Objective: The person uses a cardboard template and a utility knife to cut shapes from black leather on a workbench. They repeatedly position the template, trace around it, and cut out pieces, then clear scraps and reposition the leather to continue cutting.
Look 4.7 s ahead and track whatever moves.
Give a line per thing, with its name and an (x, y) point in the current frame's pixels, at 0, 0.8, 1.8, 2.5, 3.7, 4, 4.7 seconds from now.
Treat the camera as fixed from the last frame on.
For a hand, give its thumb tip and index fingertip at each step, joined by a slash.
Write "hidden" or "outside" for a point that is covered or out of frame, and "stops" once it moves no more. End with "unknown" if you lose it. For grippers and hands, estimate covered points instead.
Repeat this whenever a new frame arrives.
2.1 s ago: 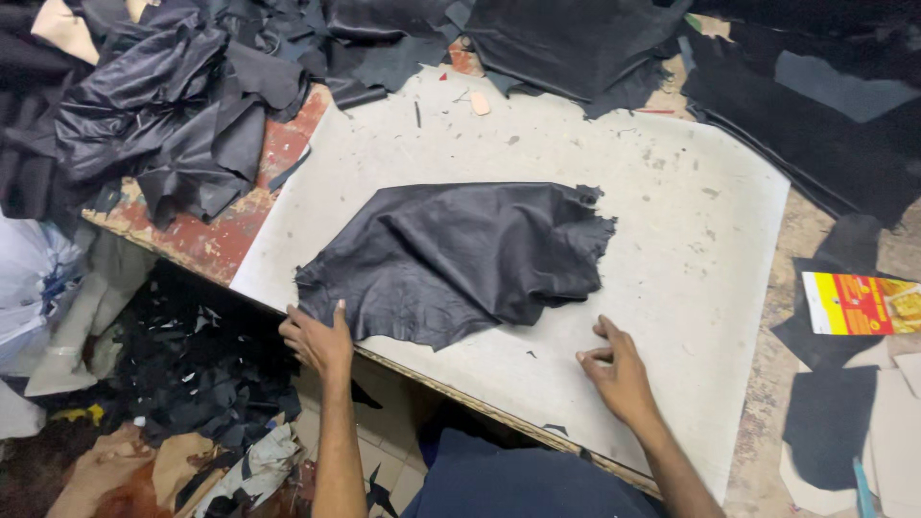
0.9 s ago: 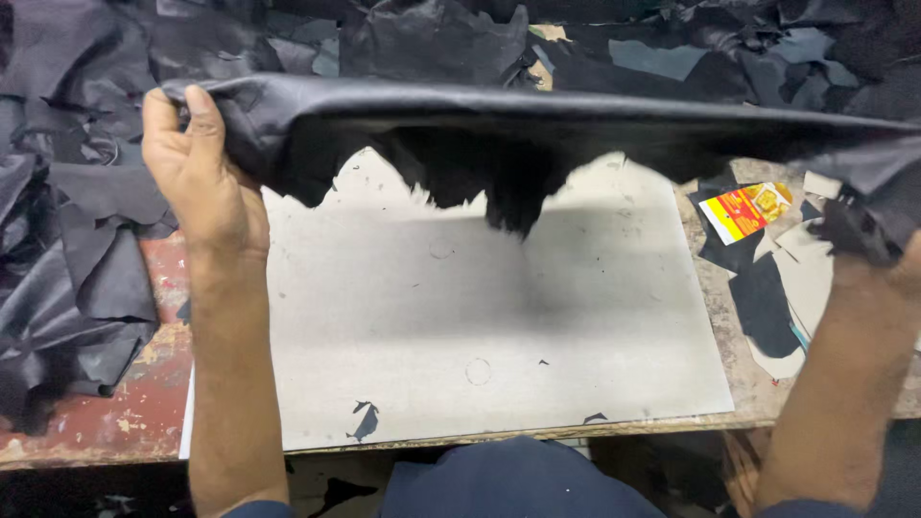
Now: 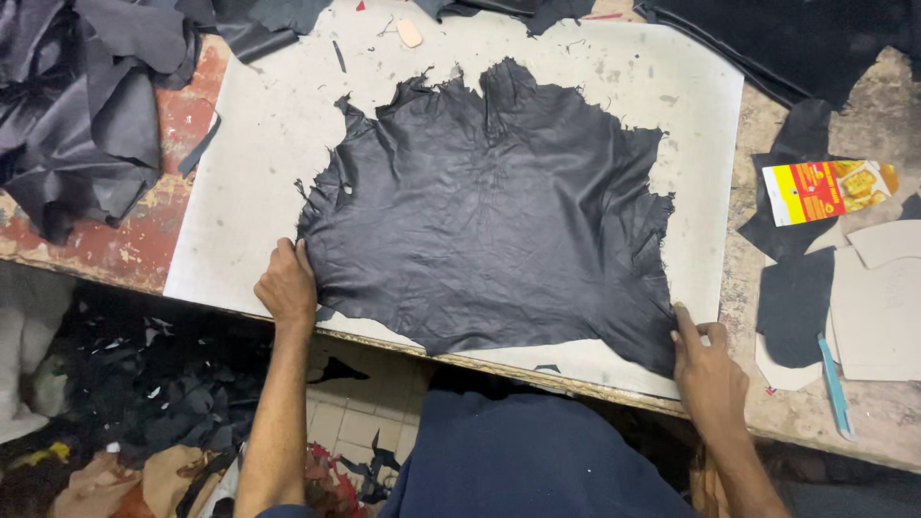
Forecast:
ragged rounded black leather hide: (489, 223) (501, 223) (489, 222) (468, 249) (532, 244) outside outside
black leather offcut with curved and straight cut edges: (784, 36) (784, 36) (784, 36) (784, 36) outside outside (577, 234)
left hand: (303, 242)/(291, 255) (306, 253)/(291, 253) (288, 255)/(282, 257) (267, 263)/(263, 261) (482, 207)/(493, 196) outside (414, 296)/(415, 280)
right hand: (678, 341)/(679, 310) (513, 278)/(548, 227) (620, 255)/(662, 215) (653, 237)/(680, 200) outside outside (631, 317)/(645, 293)

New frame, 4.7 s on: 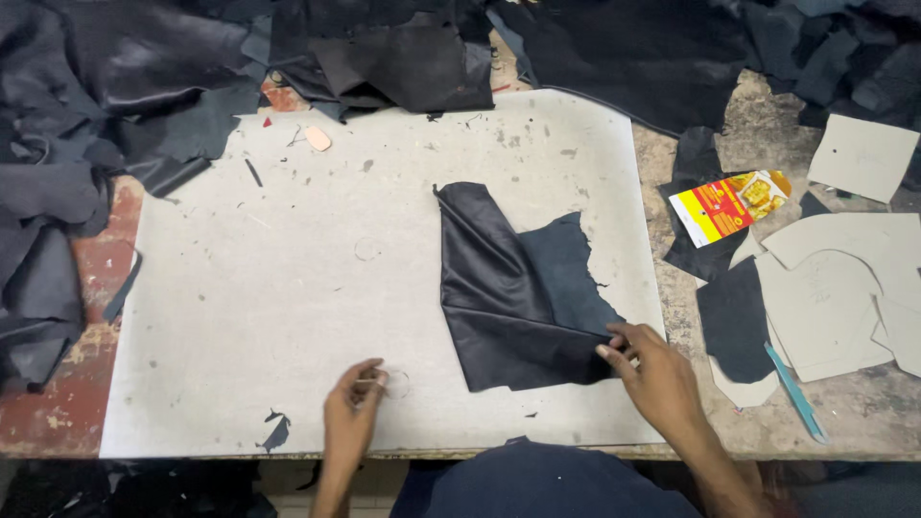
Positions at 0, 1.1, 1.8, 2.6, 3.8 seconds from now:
black leather offcut with curved and straight cut edges: (518, 295) (562, 231) (436, 301) (455, 296) (425, 309)
left hand: (383, 380)/(381, 362) (371, 153)/(362, 131) (312, 372)/(286, 355) (303, 358)/(302, 362) (276, 396)/(273, 401)
right hand: (597, 354)/(605, 327) (765, 231)/(776, 221) (606, 370)/(604, 340) (405, 321)/(434, 267) (453, 363)/(458, 311)

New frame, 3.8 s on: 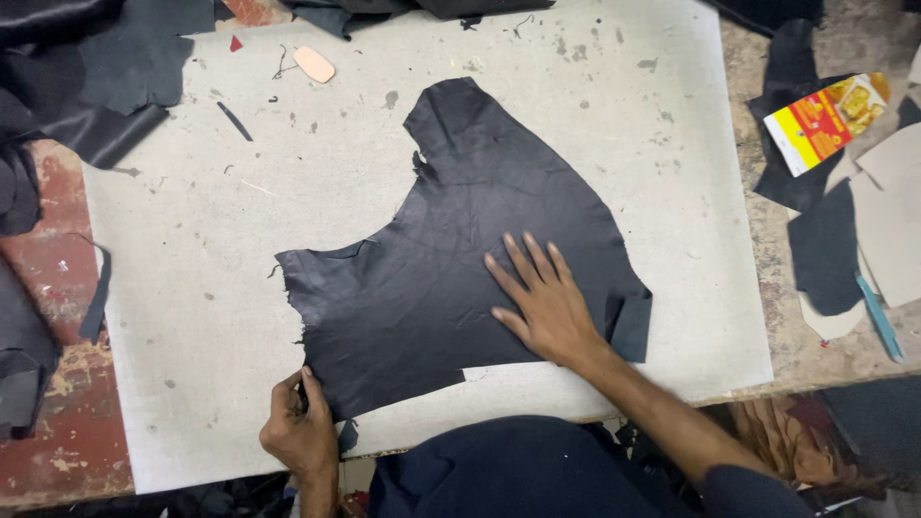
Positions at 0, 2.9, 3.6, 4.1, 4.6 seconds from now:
black leather offcut with curved and straight cut edges: (468, 266) (393, 268) (419, 282) (509, 211) outside
left hand: (306, 374)/(303, 380) (229, 334)/(215, 334) (266, 339)/(228, 349) (294, 161)/(296, 137) outside
right hand: (495, 315)/(493, 260) (706, 320)/(701, 301) outside unknown

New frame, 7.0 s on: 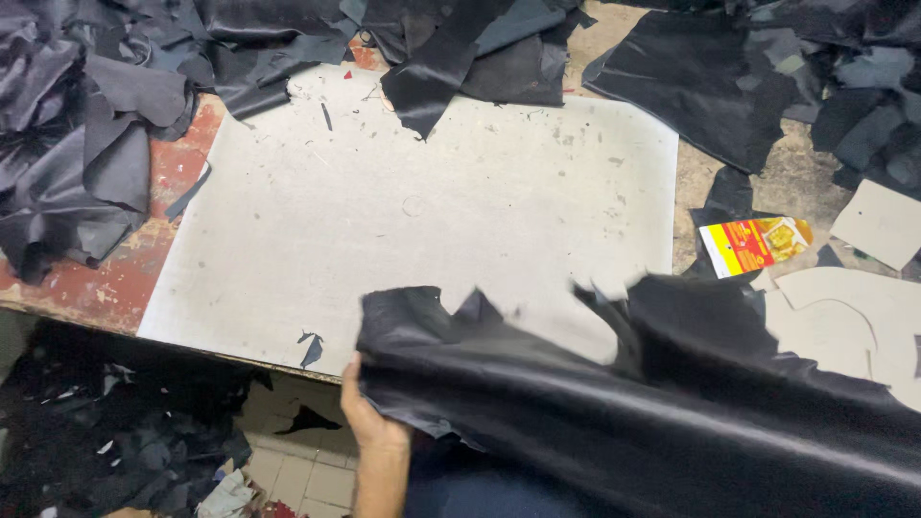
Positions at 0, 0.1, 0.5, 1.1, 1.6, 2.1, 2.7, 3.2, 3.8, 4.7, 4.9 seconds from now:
long tapered black leather hide: (633, 403) (636, 406) (562, 104) (480, 264) (479, 269) (478, 271) (463, 222) (425, 251) stops
rectangular black leather panel with dark patch: hidden hidden hidden hidden hidden hidden outside outside outside (513, 273) (517, 277)
left hand: (358, 354)/(376, 334) (336, 321)/(351, 304) (236, 112)/(242, 96) (279, 262)/(270, 259) (232, 286)/(210, 283) (192, 316)/(107, 320) (533, 390)/(530, 322) (586, 465)/(600, 435) (661, 507)/(668, 487) (454, 352)/(446, 328) (514, 335)/(518, 311)

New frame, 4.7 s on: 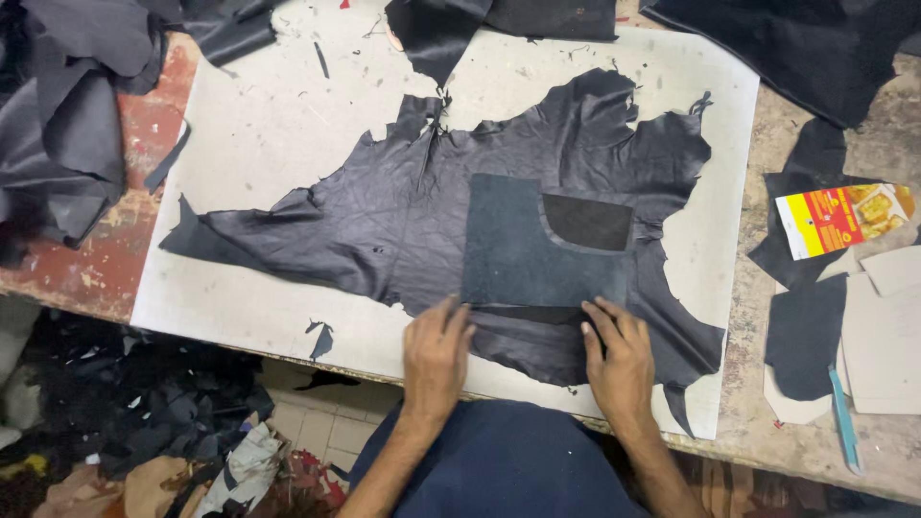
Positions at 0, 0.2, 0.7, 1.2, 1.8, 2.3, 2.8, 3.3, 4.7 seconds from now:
black leather offcut with curved and straight cut edges: (439, 32) (439, 32) (439, 32) (439, 32) (439, 32) (439, 32) (439, 32) outside (784, 14)
long tapered black leather hide: (424, 230) (424, 230) (424, 230) (424, 230) (424, 230) (439, 255) (434, 241) (430, 260) (290, 243)
rectangular black leather panel with dark patch: (544, 248) (546, 248) (498, 246) (480, 241) (541, 201) (543, 209) (540, 206) stops
left hand: (477, 331)/(468, 305) (542, 314)/(547, 287) (386, 268)/(381, 253) (365, 252)/(339, 245) (416, 111)/(405, 72) (357, 223)/(316, 186) (287, 209)/(224, 198) (426, 45)/(398, 41) (449, 203)/(439, 167)
right hand: (582, 327)/(584, 304) (583, 321)/(592, 293) (582, 339)/(590, 318) (539, 316)/(535, 290) (551, 270)/(560, 240) (546, 290)/(553, 259) (550, 286)/(551, 255) (540, 358)/(529, 347) (870, 16)/(860, 17)

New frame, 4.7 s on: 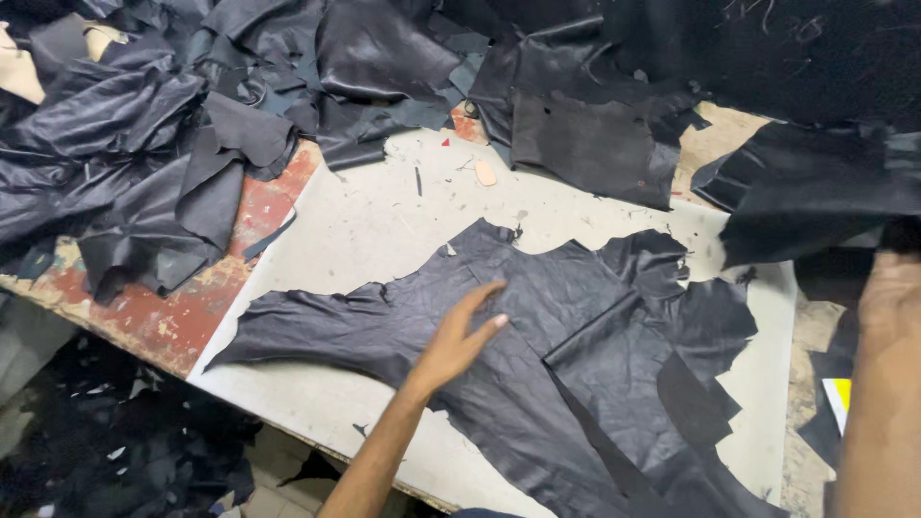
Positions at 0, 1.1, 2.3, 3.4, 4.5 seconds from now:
ragged rounded black leather hide: (593, 147) (607, 395) (565, 412) (518, 392) (710, 260)
black leather offcut with curved and straight cut edges: (813, 209) (920, 275) (920, 275) (920, 275) hidden
left hand: (497, 318)/(492, 283) (500, 433)/(453, 369) (365, 404)/(345, 382) (368, 289)/(379, 283) unknown
right hand: (895, 226)/(885, 224) outside outside/(760, 502) (604, 450)/(603, 430) (855, 438)/(842, 413)

